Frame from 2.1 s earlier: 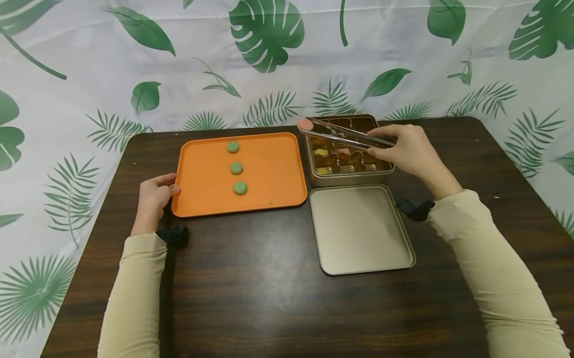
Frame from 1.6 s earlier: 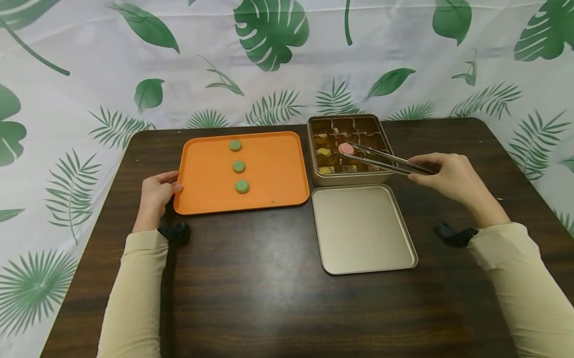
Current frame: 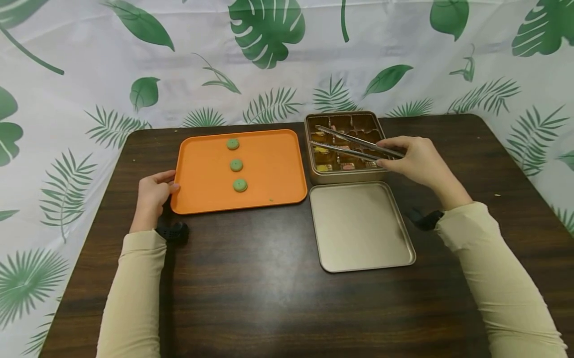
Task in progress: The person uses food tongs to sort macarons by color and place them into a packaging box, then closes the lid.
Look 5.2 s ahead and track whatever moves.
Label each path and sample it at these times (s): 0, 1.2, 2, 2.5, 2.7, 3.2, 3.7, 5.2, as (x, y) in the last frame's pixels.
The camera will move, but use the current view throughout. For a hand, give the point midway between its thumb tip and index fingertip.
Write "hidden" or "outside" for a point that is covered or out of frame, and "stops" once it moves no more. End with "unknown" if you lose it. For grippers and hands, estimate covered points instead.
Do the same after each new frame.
metal food tongs: (368, 149) (275, 147) (271, 154) (271, 151) (275, 147) (308, 124) (365, 116) (402, 141)
green macaron: (232, 144) (232, 144) (229, 148) (228, 145) (230, 139) (258, 104) (318, 92) (362, 124)
right hand: (379, 154) (277, 147) (271, 155) (272, 152) (278, 148) (313, 126) (372, 117) (412, 145)

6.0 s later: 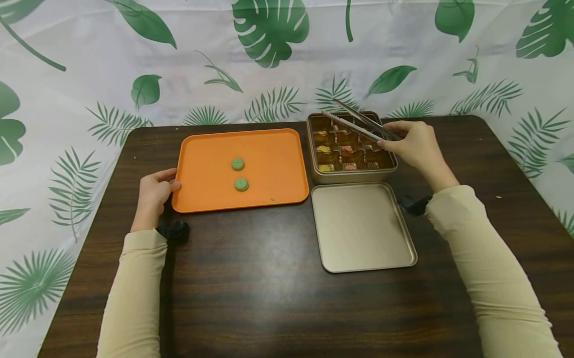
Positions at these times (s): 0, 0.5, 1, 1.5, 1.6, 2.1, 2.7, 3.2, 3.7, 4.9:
metal food tongs: (375, 130) (327, 139) (295, 160) (289, 170) (288, 172) (287, 173) (295, 162) (342, 148) (398, 151) (422, 161)
green macaron: (238, 164) (238, 164) (238, 164) (238, 164) (238, 164) (237, 164) (242, 147) (287, 125) (348, 124) (368, 148)
right hand: (383, 134) (334, 142) (299, 161) (287, 171) (287, 172) (285, 172) (298, 163) (348, 150) (404, 153) (429, 163)

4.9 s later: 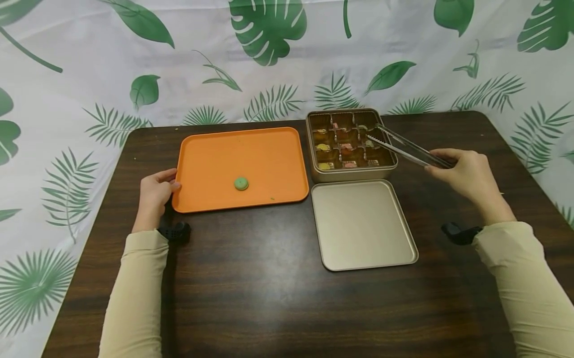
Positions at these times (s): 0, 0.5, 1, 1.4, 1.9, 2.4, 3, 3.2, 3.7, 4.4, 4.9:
metal food tongs: (423, 157) (387, 154) (329, 168) (303, 182) (296, 186) (295, 186) (302, 182) (313, 174) (357, 159) (424, 165) (435, 172)
green macaron: (241, 183) (241, 183) (241, 183) (241, 183) (241, 183) (241, 183) (245, 176) (255, 167) (297, 145) (368, 143) (379, 149)
right hand: (430, 160) (396, 156) (338, 171) (310, 182) (297, 187) (294, 188) (304, 182) (317, 175) (362, 161) (431, 167) (443, 175)

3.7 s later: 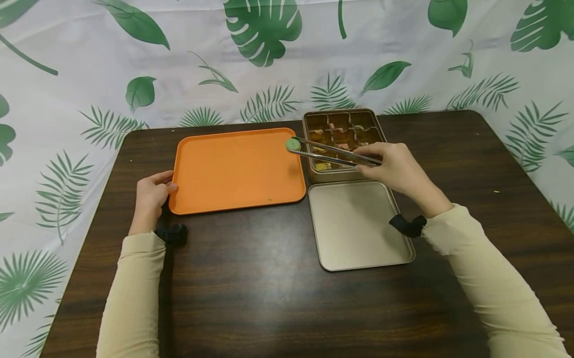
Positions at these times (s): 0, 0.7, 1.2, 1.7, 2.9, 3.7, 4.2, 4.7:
metal food tongs: (353, 159) (420, 164) (430, 171) (430, 171) (451, 156) (445, 170) (442, 173) (441, 175)
green macaron: (293, 145) (364, 143) (375, 149) (370, 163) stops
right hand: (359, 160) (427, 166) (439, 173) (439, 174) (459, 158) (450, 168) (447, 172) (447, 172)

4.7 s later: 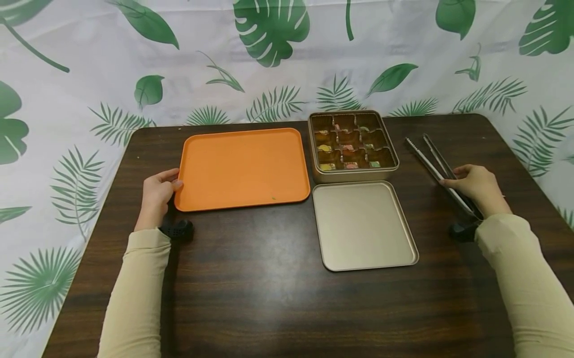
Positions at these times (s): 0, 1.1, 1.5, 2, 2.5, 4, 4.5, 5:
square gold tin lid: (365, 226) (365, 226) (365, 226) (365, 226) (364, 225) (355, 214) (360, 193) (379, 148)
left hand: (182, 176) (179, 166) (227, 160) (297, 202) (318, 218) (307, 198) (304, 180) (308, 161)
right hand: (452, 175) (451, 165) (417, 175) (400, 193) (397, 198) (396, 191) (404, 178) (408, 155)

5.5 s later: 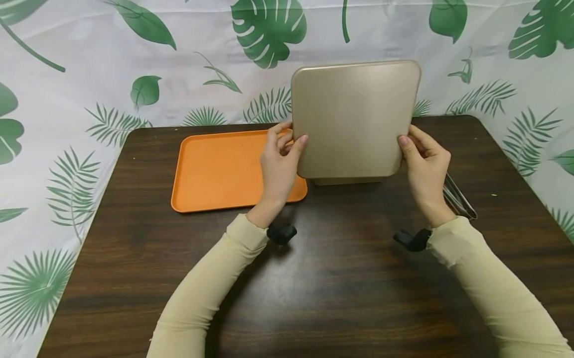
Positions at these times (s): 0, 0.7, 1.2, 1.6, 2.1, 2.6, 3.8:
square gold tin lid: (353, 121) (351, 129) (350, 130) (350, 135) (347, 140) stops
left hand: (303, 130) (327, 134) (332, 134) (334, 138) (329, 140) stops
right hand: (403, 130) (398, 127) (389, 126) (387, 130) (381, 135) (374, 133) (370, 135)

